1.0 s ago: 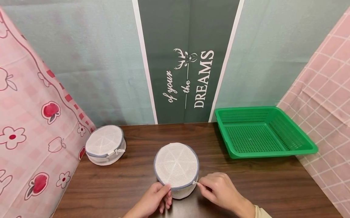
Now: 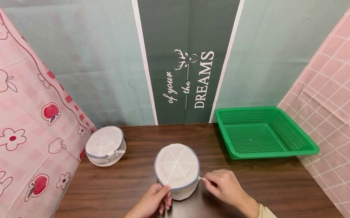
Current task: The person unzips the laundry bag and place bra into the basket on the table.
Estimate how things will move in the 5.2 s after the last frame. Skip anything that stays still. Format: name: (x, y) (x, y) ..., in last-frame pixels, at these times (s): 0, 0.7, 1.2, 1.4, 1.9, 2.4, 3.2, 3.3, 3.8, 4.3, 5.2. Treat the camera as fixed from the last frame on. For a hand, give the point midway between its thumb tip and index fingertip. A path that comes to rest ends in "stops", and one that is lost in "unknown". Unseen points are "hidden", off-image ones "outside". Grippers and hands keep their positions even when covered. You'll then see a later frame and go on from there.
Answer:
left hand: (173, 197) (173, 197) (174, 198) (174, 198) (174, 197) (173, 195) (174, 192) (173, 192) (174, 192) (178, 192) (180, 194)
right hand: (211, 185) (214, 179) (216, 177) (217, 176) (218, 176) (217, 178) (214, 185) (213, 186) (207, 193) (201, 198) (196, 201)

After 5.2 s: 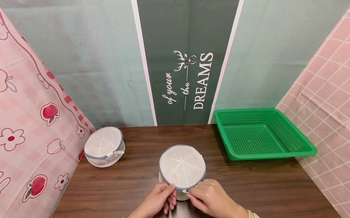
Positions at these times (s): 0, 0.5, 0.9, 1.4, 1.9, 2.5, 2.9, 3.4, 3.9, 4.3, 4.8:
left hand: (179, 195) (179, 196) (178, 196) (177, 196) (176, 196) (176, 197) (175, 198) (173, 199) (172, 201) stops
right hand: (195, 201) (196, 200) (199, 198) (206, 195) (210, 192) (212, 188) (216, 184) (218, 182) (220, 179) (220, 176) (221, 179)

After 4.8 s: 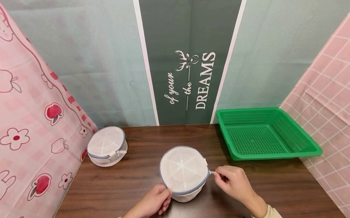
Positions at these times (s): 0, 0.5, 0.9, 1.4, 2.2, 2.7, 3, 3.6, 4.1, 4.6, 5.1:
left hand: (172, 201) (174, 198) (178, 198) (178, 197) (175, 197) (164, 181) (164, 177) (167, 177) (170, 178) (171, 181) (173, 184)
right hand: (223, 179) (221, 179) (221, 181) (219, 180) (217, 175) (207, 178) (196, 180) (182, 181) (179, 183) (180, 182) (180, 185)

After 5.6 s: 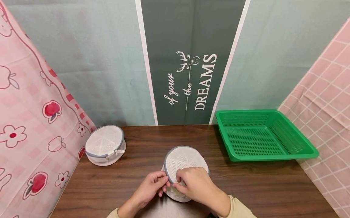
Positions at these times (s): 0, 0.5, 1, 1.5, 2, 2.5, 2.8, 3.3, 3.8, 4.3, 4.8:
round white mesh laundry bag: (185, 173) (186, 173) (185, 173) (185, 173) (184, 173) (183, 173) (183, 174) (182, 176) (181, 176) stops
left hand: (173, 183) (172, 185) (174, 186) (175, 186) (172, 186) (170, 184) (168, 184) (166, 183) (163, 183) stops
right hand: (180, 187) (179, 188) (180, 188) (182, 188) (185, 183) (191, 173) (198, 165) (213, 159) (230, 158) (239, 167) (243, 174)

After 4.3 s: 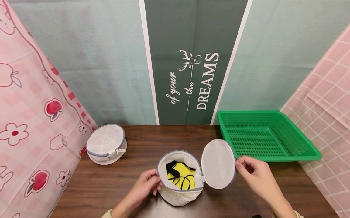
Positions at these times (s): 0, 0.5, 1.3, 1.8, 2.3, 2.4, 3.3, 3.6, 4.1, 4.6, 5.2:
right hand: (241, 168) (245, 175) (245, 183) (245, 184) (243, 186) (243, 186) (231, 178) (223, 175) (213, 168) (203, 165) (189, 165)

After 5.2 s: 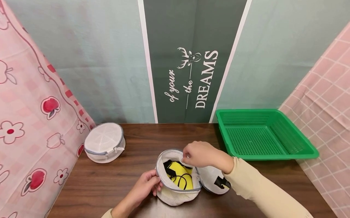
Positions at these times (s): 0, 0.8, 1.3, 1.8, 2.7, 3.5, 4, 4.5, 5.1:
right hand: (188, 164) (180, 171) (179, 174) (179, 174) (182, 172) (182, 170) (182, 173) (180, 171) (188, 169)

